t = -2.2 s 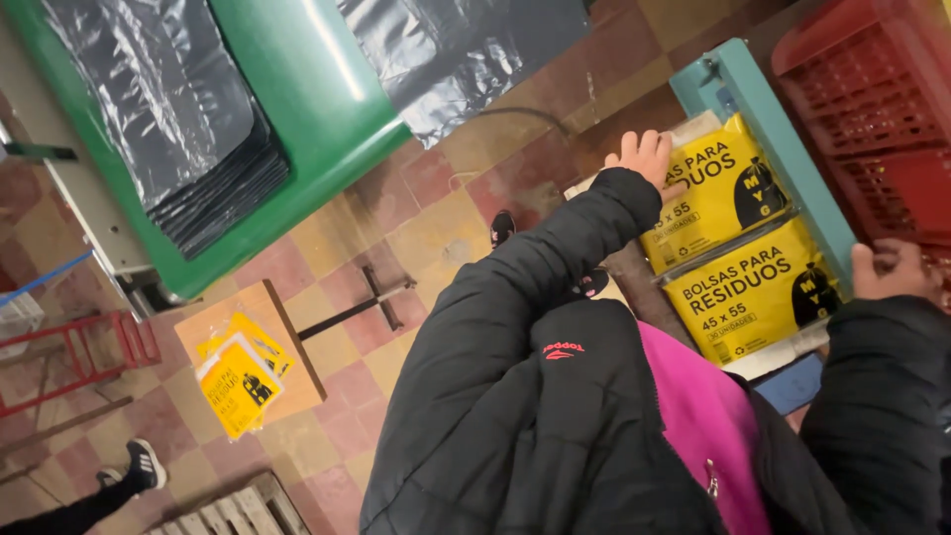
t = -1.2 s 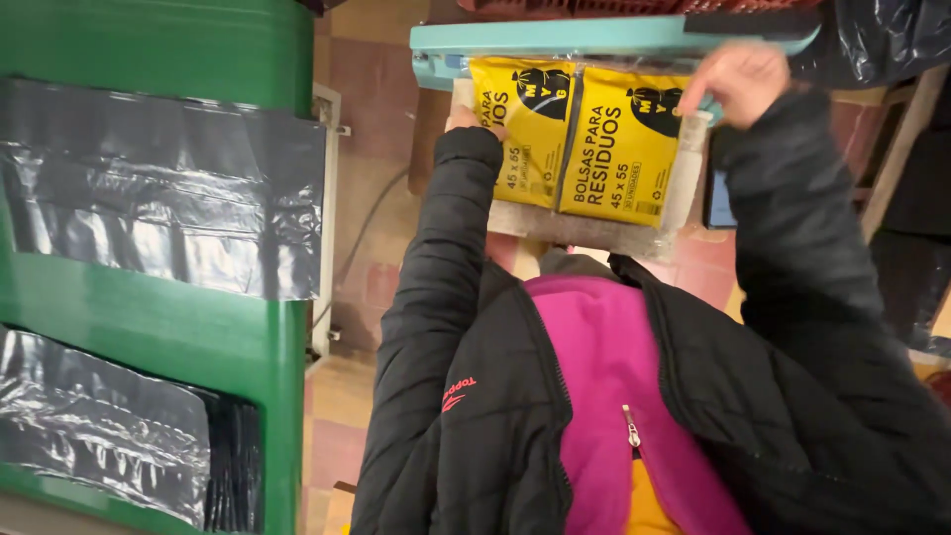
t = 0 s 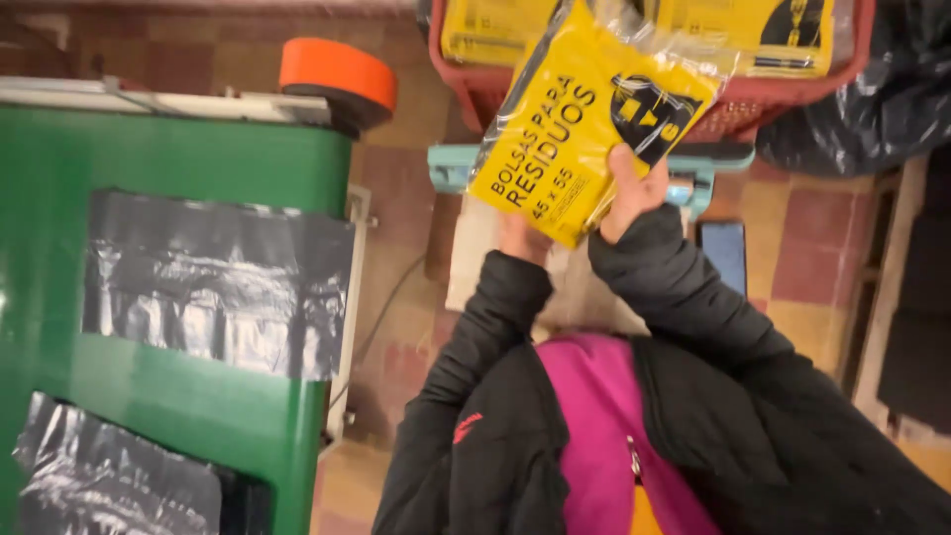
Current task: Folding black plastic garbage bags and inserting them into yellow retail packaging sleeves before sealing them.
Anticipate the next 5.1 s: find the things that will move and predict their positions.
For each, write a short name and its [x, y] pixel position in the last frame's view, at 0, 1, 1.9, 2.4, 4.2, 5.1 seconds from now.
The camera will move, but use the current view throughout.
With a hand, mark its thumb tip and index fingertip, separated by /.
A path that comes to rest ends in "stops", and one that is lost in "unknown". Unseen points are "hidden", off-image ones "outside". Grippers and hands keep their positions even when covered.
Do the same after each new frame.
yellow garbage bag pack: [597, 119] [495, 21] hidden hidden hidden hidden
stack of black garbage bags: [220, 282] [206, 304] [174, 328] [205, 322] [267, 327] [267, 327]
stack of black garbage bags: [134, 476] [134, 476] [134, 476] [134, 476] hidden outside
left hand: [521, 198]/[528, 167] [355, 366]/[341, 347] [190, 373]/[198, 369] [211, 382]/[224, 394] unknown
right hand: [616, 148]/[632, 114] [460, 28]/[463, 28] [168, 240]/[163, 220] unknown

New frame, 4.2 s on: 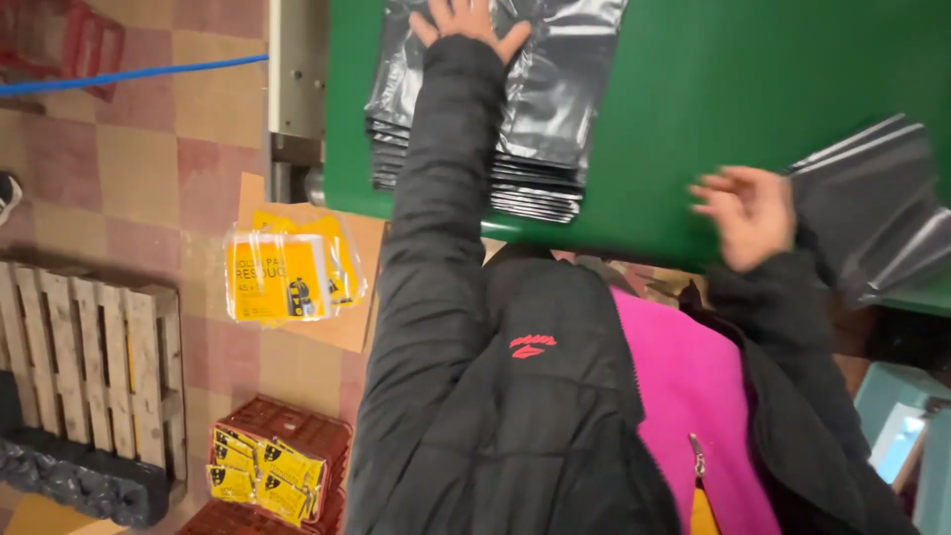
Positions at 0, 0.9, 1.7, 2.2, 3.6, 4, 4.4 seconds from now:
stack of black garbage bags: hidden [484, 76] outside outside [518, 47] [522, 58] [581, 118]
right hand: [730, 186]/[739, 175] [550, 155]/[559, 138] outside unknown

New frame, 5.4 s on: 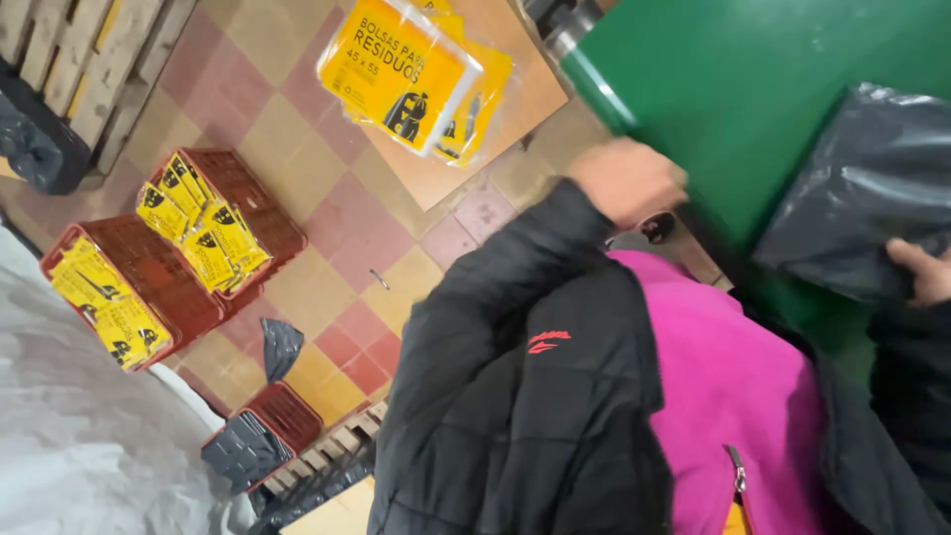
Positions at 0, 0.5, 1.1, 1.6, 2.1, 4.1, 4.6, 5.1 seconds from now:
stack of black garbage bags: [869, 193] [872, 230] [885, 312] [854, 271] [776, 264] hidden hidden hidden
yellow packaging sleeve: [395, 74] [405, 69] [885, 80] [931, 88] [861, 111] hidden [853, 164] [853, 164]
yellow packaging sleeve: hidden hidden [426, 78] [426, 78] [426, 78] [426, 78] [432, 60] [853, 58]
left hand: [653, 226]/[645, 197] [447, 111]/[441, 110] [859, 178]/[861, 167] [902, 199]/[902, 176] [867, 196]/[863, 182] [696, 137]/[684, 133] [471, 117]/[460, 116] [801, 146]/[797, 140]
right hand: [896, 247]/[904, 211] [883, 268]/[873, 250] [913, 356]/[941, 314] [857, 311]/[887, 281] [807, 274]/[843, 225] unknown

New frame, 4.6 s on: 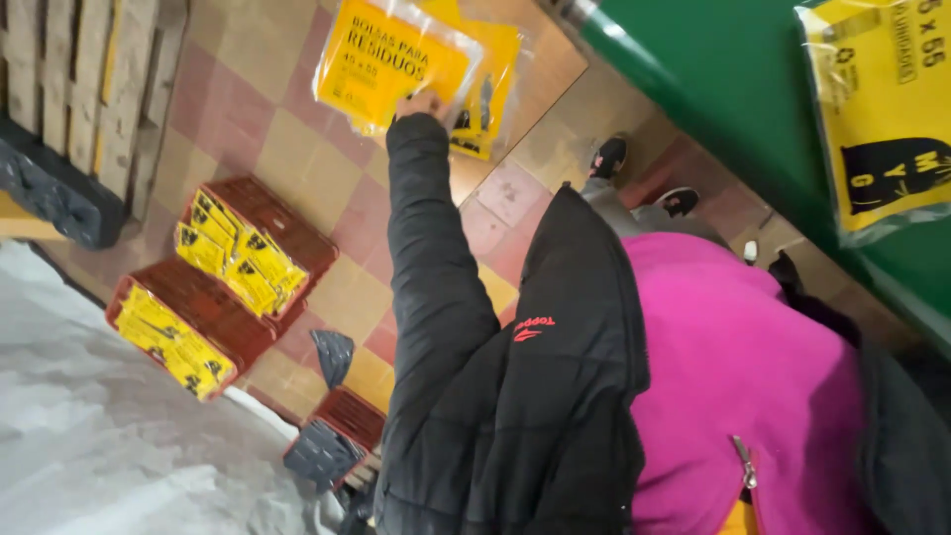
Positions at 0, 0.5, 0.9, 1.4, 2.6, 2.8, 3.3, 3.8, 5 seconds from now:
stack of black garbage bags: hidden hidden [938, 389] [933, 357] [874, 336] [895, 376] hidden hidden hidden
yellow packaging sleeve: [884, 111] [884, 111] [884, 111] [884, 111] [884, 111] [884, 111] [884, 111] [841, 93] [687, 507]
yellow packaging sleeve: [394, 67] [855, 6] outside outside outside outside outside [922, 109] outside
left hand: [449, 114]/[437, 115] [809, 106]/[803, 99] outside outside [942, 314]/[950, 304] outside [895, 262]/[908, 245] [927, 161]/outside [726, 527]/[739, 525]

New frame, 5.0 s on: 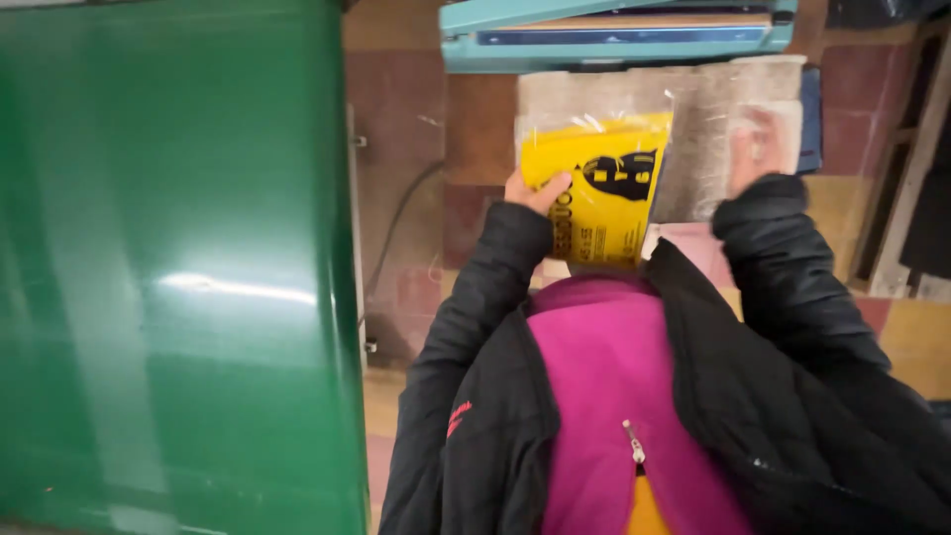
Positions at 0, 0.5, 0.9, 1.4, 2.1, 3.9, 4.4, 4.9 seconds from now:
teal heat sealer arm: [609, 6] [609, 6] [609, 6] [609, 6] [609, 6] [572, 16] [565, 13] [590, 2]
yellow packaging sleeve: [591, 193] [548, 181] [547, 161] [511, 149] [509, 142] [506, 101] stops
yellow packaging sleeve: [594, 181] [552, 163] [552, 144] [623, 130] [618, 128] [631, 99] [624, 94] [623, 86]
left hand: [561, 178]/[557, 155] [520, 142]/[517, 129] [497, 112]/[510, 113] [462, 85]/[456, 95] [450, 65]/[448, 63] [651, 112]/[647, 46] [610, 187]/[622, 149] [588, 186]/[600, 162]
right hand: [724, 141]/[735, 119] [638, 144]/[664, 119] [611, 89]/[608, 82] [676, 82]/[685, 62] [664, 72]/[676, 39] outside outside outside

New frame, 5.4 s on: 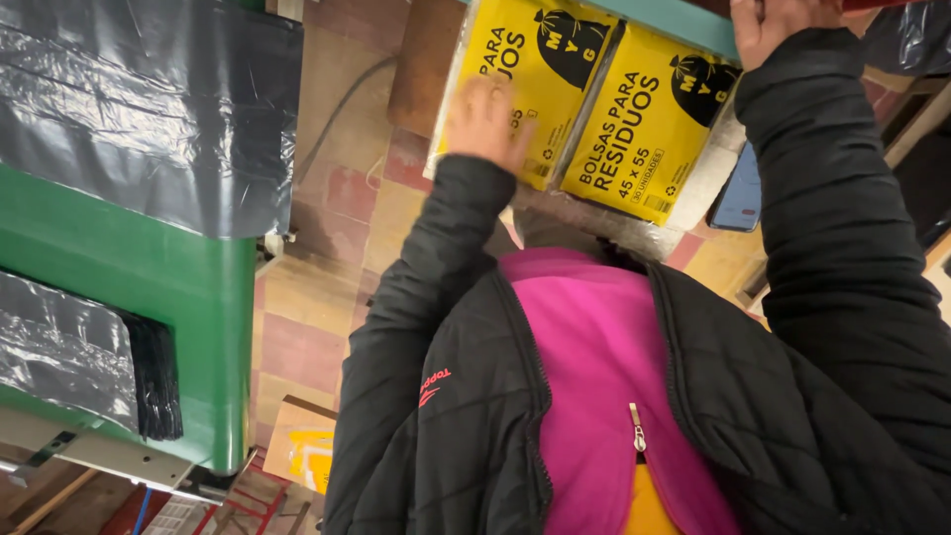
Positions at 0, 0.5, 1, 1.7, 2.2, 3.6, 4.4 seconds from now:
teal heat sealer arm: [659, 15] [659, 15] outside outside stops
yellow packaging sleeve: [532, 86] [541, 88] [536, 83] [525, 119] [539, 130] outside hidden
yellow packaging sleeve: [654, 125] [654, 125] [654, 125] [649, 121] [585, 166] outside hidden
stack of black garbage bags: [149, 107] [149, 107] [149, 107] [149, 107] [149, 107] [149, 107] [122, 102]
left hand: [531, 122]/[516, 89] [509, 69]/[457, 41] [520, 72]/[468, 35] [501, 128]/[501, 108] [520, 127]/[507, 95] [287, 260]/[258, 251] [191, 258]/[184, 248]

